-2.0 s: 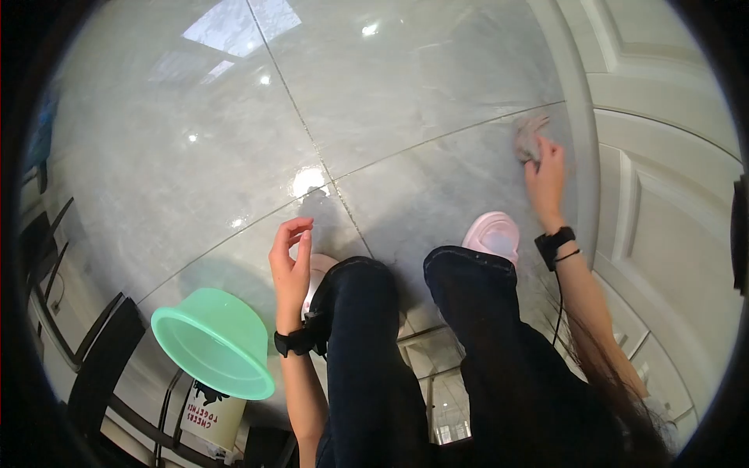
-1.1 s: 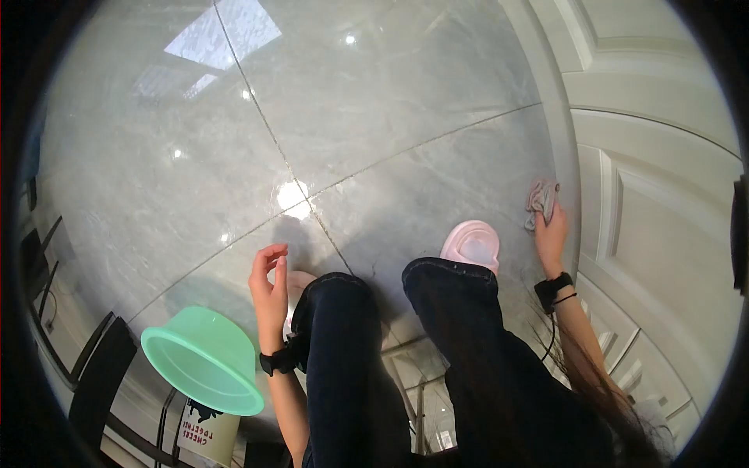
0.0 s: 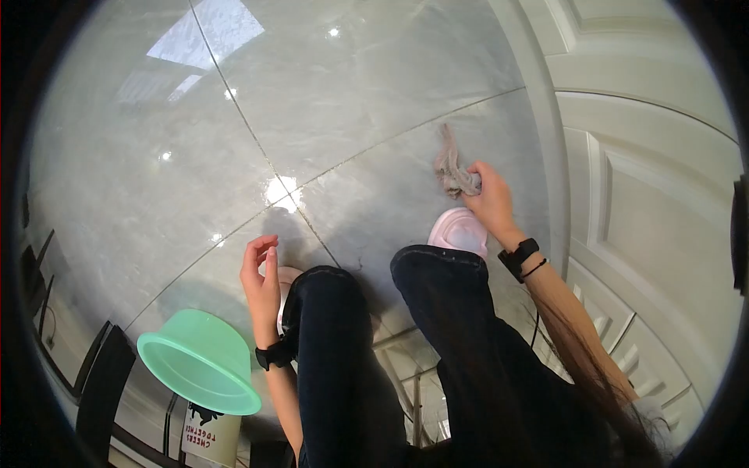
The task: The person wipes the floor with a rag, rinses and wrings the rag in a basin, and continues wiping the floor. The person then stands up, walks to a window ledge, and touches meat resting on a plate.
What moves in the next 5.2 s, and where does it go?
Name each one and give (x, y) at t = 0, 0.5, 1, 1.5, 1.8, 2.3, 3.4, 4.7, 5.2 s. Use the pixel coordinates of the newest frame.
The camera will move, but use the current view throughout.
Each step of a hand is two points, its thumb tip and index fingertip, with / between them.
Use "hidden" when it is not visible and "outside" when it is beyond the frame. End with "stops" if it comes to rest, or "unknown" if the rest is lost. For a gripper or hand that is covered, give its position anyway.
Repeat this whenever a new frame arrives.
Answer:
grey-pink rag: (454, 171) (473, 162) (472, 161) (452, 171) (490, 161) (526, 152) (470, 86) (289, 177) (318, 131)
left hand: (271, 248)/(273, 240) (264, 259)/(267, 252) (261, 259)/(264, 251) (265, 261)/(266, 253) (266, 254)/(268, 247) (268, 254)/(270, 247) (255, 259)/(257, 252) (260, 259)/(262, 251) (261, 266)/(263, 257)
right hand: (463, 188)/(472, 170) (475, 180)/(485, 162) (479, 180)/(487, 161) (461, 188)/(465, 169) (493, 176)/(503, 161) (517, 161)/(533, 137) (456, 115)/(472, 79) (320, 198)/(296, 173) (340, 170)/(319, 139)

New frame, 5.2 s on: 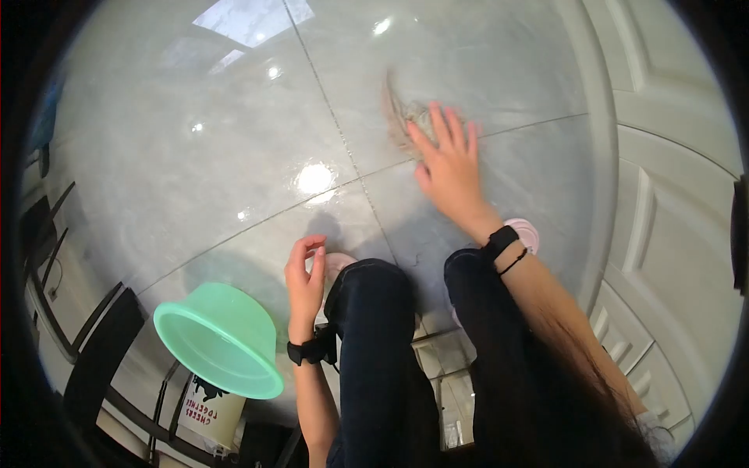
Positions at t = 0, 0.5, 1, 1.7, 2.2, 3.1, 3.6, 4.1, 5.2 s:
grey-pink rag: (407, 119) (406, 123) (440, 156) (395, 208) (436, 129) (380, 260) (407, 290) (440, 250) (594, 390)
left hand: (321, 249)/(323, 240) (327, 246)/(328, 238) (323, 247)/(326, 239) (329, 243)/(331, 236) (324, 245)/(326, 237) (397, 283)/(361, 236) (398, 305)/(383, 277) (312, 311)/(313, 299) (383, 411)/(385, 403)
right hand: (424, 163)/(408, 128) (421, 166)/(405, 133) (465, 172)/(459, 145) (427, 221)/(420, 212) (445, 168)/(440, 142) (394, 265)/(381, 238) (420, 306)/(410, 266) (452, 251)/(445, 220) (603, 394)/(611, 374)

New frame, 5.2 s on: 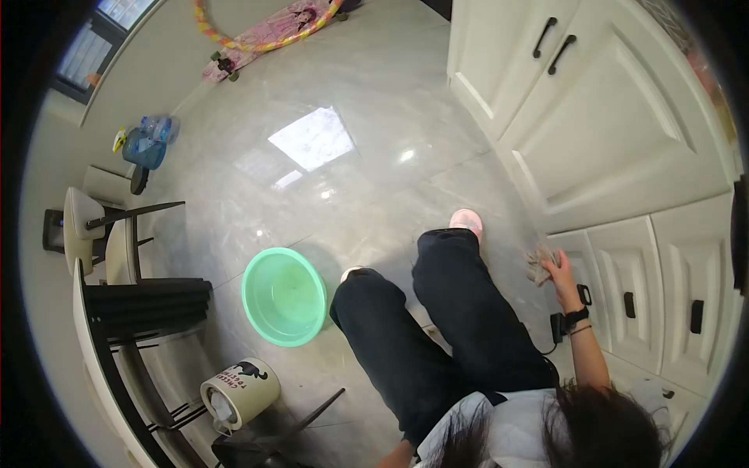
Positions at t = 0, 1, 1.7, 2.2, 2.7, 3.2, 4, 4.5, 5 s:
grey-pink rag: (541, 264) (511, 263) (462, 241) (401, 232) (398, 213) (422, 198) (405, 223) (410, 222) (405, 230)
green plastic basin: (284, 296) (284, 296) (284, 296) (287, 299) (285, 330) (287, 341) stops
left hand: (397, 359)/(399, 357) (379, 394)/(383, 391) (310, 342)/(319, 340) (304, 336)/(304, 335) (305, 365)/(306, 363) (311, 375)/(313, 371) (327, 356)/(335, 352) (327, 345)/(335, 342) (327, 337)/(336, 335)
right hand: (545, 259)/(547, 249) (518, 255)/(518, 244) (465, 241)/(464, 231) (407, 231)/(406, 224) (400, 209)/(401, 204) (427, 202)/(426, 185) (414, 225)/(402, 216) (418, 226)/(407, 218) (413, 235)/(404, 221)

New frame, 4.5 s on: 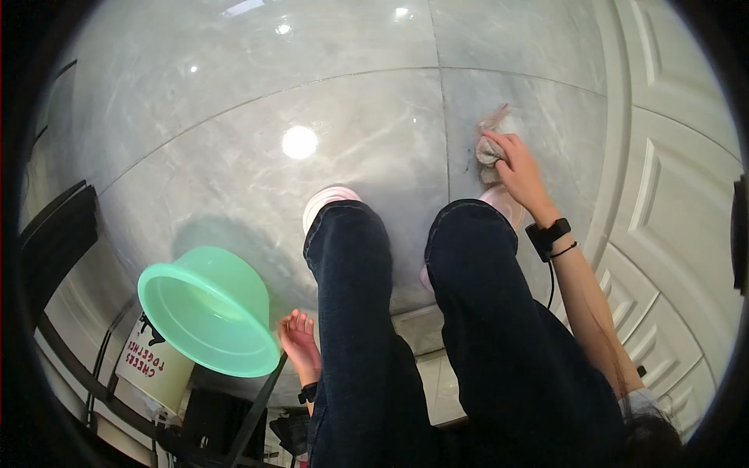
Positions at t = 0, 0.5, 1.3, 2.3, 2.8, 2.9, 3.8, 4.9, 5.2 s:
grey-pink rag: (491, 145) (478, 159) (461, 173) (258, 247) (203, 367) (208, 372) (195, 350) (231, 366) (222, 374)
left hand: (276, 323)/(289, 317) (278, 315)/(293, 309) (281, 308)/(294, 299) (292, 268)/(246, 236) (202, 374)/(193, 356) (204, 374)/(190, 355) (183, 371)/(173, 352) (218, 373)/(214, 369) (206, 365)/(214, 365)
right hand: (503, 162)/(487, 134) (493, 176)/(481, 139) (466, 188)/(462, 160) (287, 287)/(255, 226) (325, 243)/(302, 203) (344, 223)/(324, 186) (361, 208)/(346, 185) (366, 201)/(355, 180) (367, 201)/(355, 180)

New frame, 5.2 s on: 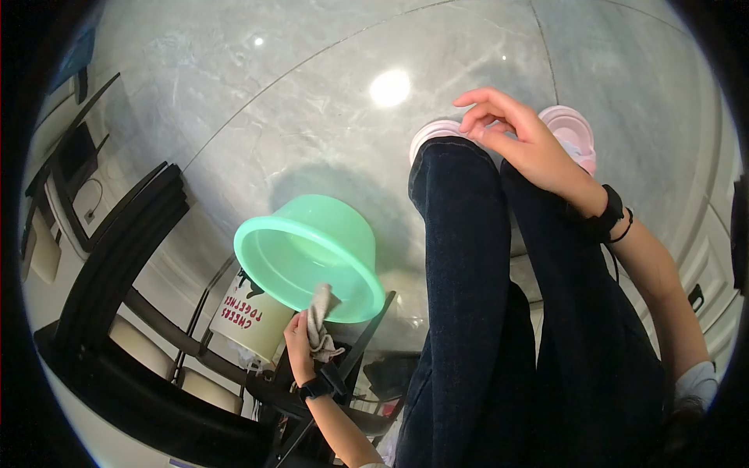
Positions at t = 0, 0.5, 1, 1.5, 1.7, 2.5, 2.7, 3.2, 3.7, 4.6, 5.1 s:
grey-pink rag: (320, 322) (314, 290) (319, 277) (295, 304) (285, 315) (338, 282) (340, 289) (326, 307) (301, 321) (297, 277) (416, 113)
left hand: (304, 313)/(313, 312) (300, 282)/(309, 282) (317, 270)/(309, 267) (289, 300)/(279, 296) (282, 318)/(269, 312) (345, 265)/(335, 259) (343, 283)/(334, 276) (325, 320)/(307, 304) (273, 332)/(279, 309) (262, 293)/(268, 266) (358, 118)/(390, 92)
right hand: (477, 130)/(460, 107) (479, 128)/(463, 105) (485, 126)/(467, 103) (488, 123)/(468, 101) (489, 124)/(472, 103) (491, 123)/(474, 101) (489, 123)/(472, 103) (511, 123)/(499, 101) (501, 113)/(490, 92) (495, 120)/(482, 103) (466, 127)/(448, 99)

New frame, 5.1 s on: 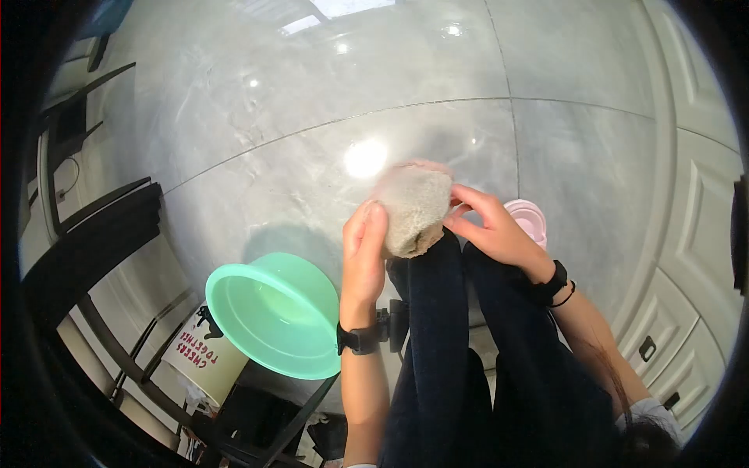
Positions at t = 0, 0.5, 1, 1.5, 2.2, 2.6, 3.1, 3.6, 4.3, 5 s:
grey-pink rag: (413, 208) (424, 218) (447, 213) (418, 219) (426, 221) (426, 227) (420, 231) (428, 229) (428, 211) (453, 208)
left hand: (372, 206)/(395, 187) (359, 200)/(398, 173) (383, 192)/(422, 171) (360, 202)/(396, 179) (388, 204)/(405, 202) (385, 203)/(406, 217) (388, 211)/(392, 238) (386, 215)/(394, 227) (391, 197)/(409, 181) (460, 219)/(442, 182)
right hand: (445, 221)/(434, 197) (476, 216)/(461, 192) (470, 203)/(464, 199) (537, 157)/(526, 155) (482, 184)/(467, 177) (456, 199)/(447, 195) (500, 165)/(490, 163) (449, 191)/(443, 184) (489, 173)/(483, 170) (485, 190)/(481, 181)

